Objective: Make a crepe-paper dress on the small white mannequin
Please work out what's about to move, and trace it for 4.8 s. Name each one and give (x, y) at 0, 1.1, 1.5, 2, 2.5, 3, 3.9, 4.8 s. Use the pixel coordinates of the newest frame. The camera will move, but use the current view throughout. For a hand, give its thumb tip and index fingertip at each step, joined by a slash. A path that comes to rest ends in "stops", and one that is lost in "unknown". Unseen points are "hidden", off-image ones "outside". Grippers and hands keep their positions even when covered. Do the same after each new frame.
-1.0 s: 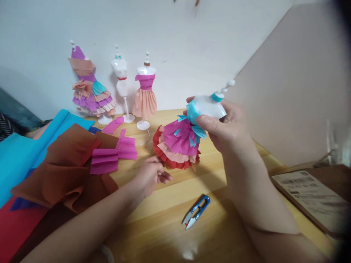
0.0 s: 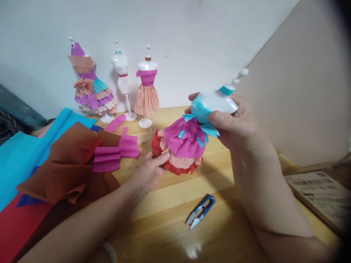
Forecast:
mannequin in turquoise, magenta and red dress: (193, 129) (193, 131) (193, 129) (186, 129) (187, 126) (206, 115) (167, 90) (166, 92)
left hand: (173, 153)/(169, 147) (177, 159)/(174, 152) (175, 159)/(173, 153) (177, 159)/(172, 156) (195, 169)/(177, 168) (190, 179)/(181, 174) (185, 181)/(183, 177) (188, 196)/(187, 199)
right hand: (207, 115)/(194, 102) (200, 125)/(191, 105) (207, 118)/(195, 98) (188, 109)/(194, 102) (184, 107)/(194, 104) (221, 89)/(211, 78) (166, 73)/(164, 65) (185, 142)/(181, 136)

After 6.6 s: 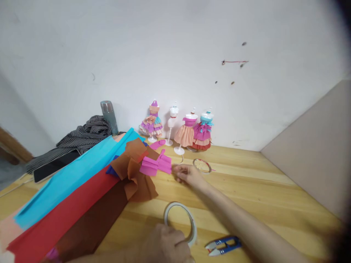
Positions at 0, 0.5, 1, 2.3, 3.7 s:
bare white mannequin: (173, 118) (173, 120) (174, 122) (187, 162) hidden

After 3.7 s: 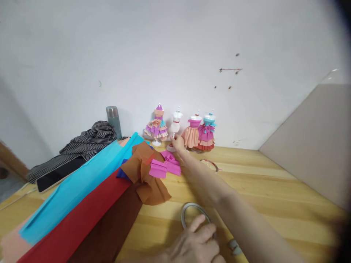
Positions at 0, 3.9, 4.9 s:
crumpled brown crepe paper: (143, 169) (271, 199) (163, 150)
pleated magenta crepe paper pieces: (165, 167) (181, 171) (113, 106)
left hand: outside/(210, 255) (190, 187)/(187, 182) (113, 119)/(114, 132)

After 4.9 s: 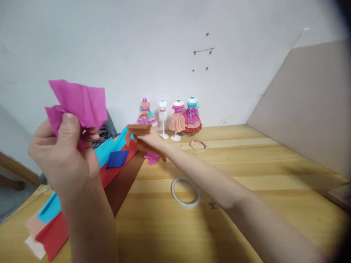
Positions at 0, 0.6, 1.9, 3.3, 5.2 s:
crumpled brown crepe paper: (141, 136) (113, 170) stops
pleated magenta crepe paper pieces: (78, 106) (159, 134) (162, 146) (177, 152) (184, 164)
small rounded magenta paper piece: (152, 157) (153, 158) (184, 159) (164, 171) (164, 171)
left hand: (79, 115)/(83, 124) (157, 132)/(155, 135) (160, 144)/(158, 146) (177, 154)/(179, 153) (187, 152)/(183, 154)
right hand: (136, 137)/(134, 138) (151, 152)/(151, 148) (191, 160)/(189, 162) (214, 171)/(220, 175) unknown

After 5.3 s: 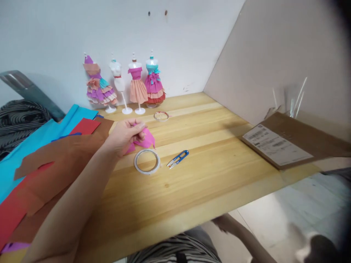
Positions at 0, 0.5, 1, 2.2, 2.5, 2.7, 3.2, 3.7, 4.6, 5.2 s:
pleated magenta crepe paper pieces: (144, 137) (147, 137) (153, 143) (124, 145) stops
small rounded magenta paper piece: (130, 148) (130, 148) (130, 148) hidden hidden (129, 111) (119, 110) stops
narrow magenta crepe paper strip: hidden hidden hidden (149, 110) (159, 110) (155, 112) (148, 109) (147, 109) (147, 106) (148, 104)
left hand: (146, 126)/(143, 128) (148, 125)/(145, 129) (154, 135)/(153, 139) (138, 106)/(138, 109) (158, 114)/(155, 120) (152, 115)/(149, 121) (142, 111)/(142, 119) (140, 112)/(143, 115) (143, 106)/(144, 107) (142, 105)/(141, 110)

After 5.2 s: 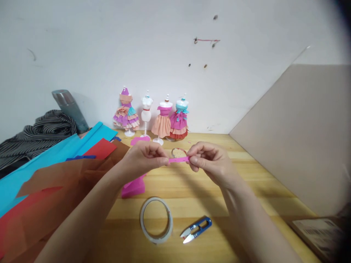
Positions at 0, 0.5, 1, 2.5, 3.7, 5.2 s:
blue thread snips: (196, 229) (196, 229) (196, 229) (196, 229) (175, 160) (177, 163)
narrow magenta crepe paper strip: (178, 159) (177, 156) (175, 160) (164, 153) (153, 143) (163, 177)
left hand: (172, 161)/(168, 164) (164, 160)/(165, 156) (161, 150)/(164, 152) (173, 154)/(168, 157) (160, 144)/(156, 146) (157, 183)/(158, 178)
right hand: (189, 159)/(189, 156) (189, 158)/(190, 151) (186, 160)/(185, 155) (177, 151)/(177, 156) (173, 157)/(171, 164) (174, 158)/(172, 167)

